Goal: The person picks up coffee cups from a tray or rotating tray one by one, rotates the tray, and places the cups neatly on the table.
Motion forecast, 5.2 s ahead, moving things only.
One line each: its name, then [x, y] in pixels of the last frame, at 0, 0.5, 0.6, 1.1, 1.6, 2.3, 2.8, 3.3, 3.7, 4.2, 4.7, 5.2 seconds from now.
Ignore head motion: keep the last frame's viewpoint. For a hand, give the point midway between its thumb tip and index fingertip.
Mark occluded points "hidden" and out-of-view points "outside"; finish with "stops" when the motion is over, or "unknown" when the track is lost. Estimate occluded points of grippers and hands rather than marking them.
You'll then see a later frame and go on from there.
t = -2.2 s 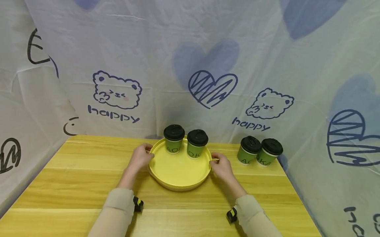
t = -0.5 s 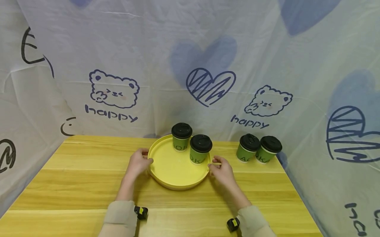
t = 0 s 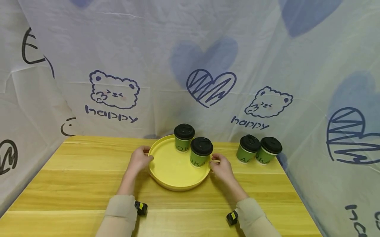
green coffee cup with black lid: [201, 151] [201, 154] [201, 155] [200, 157] [200, 157] [200, 157] [201, 157] [200, 157] [203, 155] [208, 153] [216, 155] [226, 158]
right hand: [210, 156] [208, 160] [208, 161] [207, 164] [210, 160] [204, 154] [200, 155] [200, 155] [202, 153] [207, 152] [215, 153] [225, 156]

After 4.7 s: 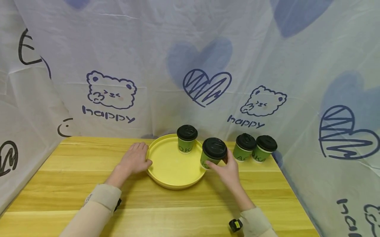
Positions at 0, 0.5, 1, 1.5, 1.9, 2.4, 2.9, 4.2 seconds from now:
green coffee cup with black lid: [213, 153] [223, 157] [233, 161] [244, 164] [256, 165] [266, 167] [274, 168] [275, 167]
right hand: [211, 151] [221, 154] [231, 159] [242, 162] [252, 163] [261, 165] [270, 166] [257, 147]

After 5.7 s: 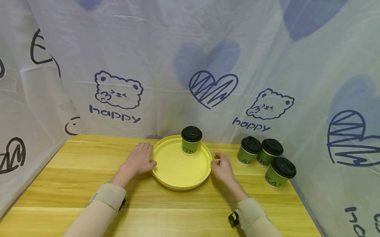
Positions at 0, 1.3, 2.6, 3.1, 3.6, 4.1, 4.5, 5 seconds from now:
green coffee cup with black lid: [191, 140] [195, 141] [199, 145] [200, 147] [201, 150] [202, 152] stops
right hand: [212, 155] [209, 162] [209, 157] [209, 160] [207, 164] [208, 166] [211, 155] [205, 150]

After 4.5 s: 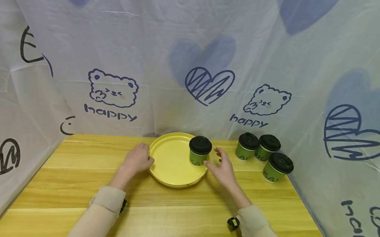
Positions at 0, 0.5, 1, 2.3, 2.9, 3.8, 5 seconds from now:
green coffee cup with black lid: [200, 151] [200, 151] [199, 151] [201, 148] [204, 146] [215, 147] [232, 155]
right hand: [209, 152] [203, 148] [199, 150] [200, 146] [203, 145] [213, 146] [229, 153]

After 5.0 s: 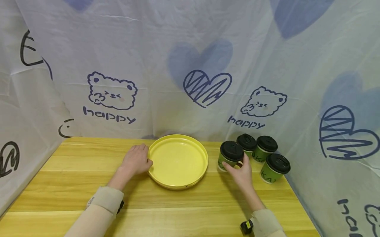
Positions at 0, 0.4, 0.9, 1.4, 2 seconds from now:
green coffee cup with black lid: [230, 156] [236, 160] [245, 162] [249, 164] [252, 166]
right hand: [227, 154] [234, 158] [241, 160] [246, 162] [249, 163]

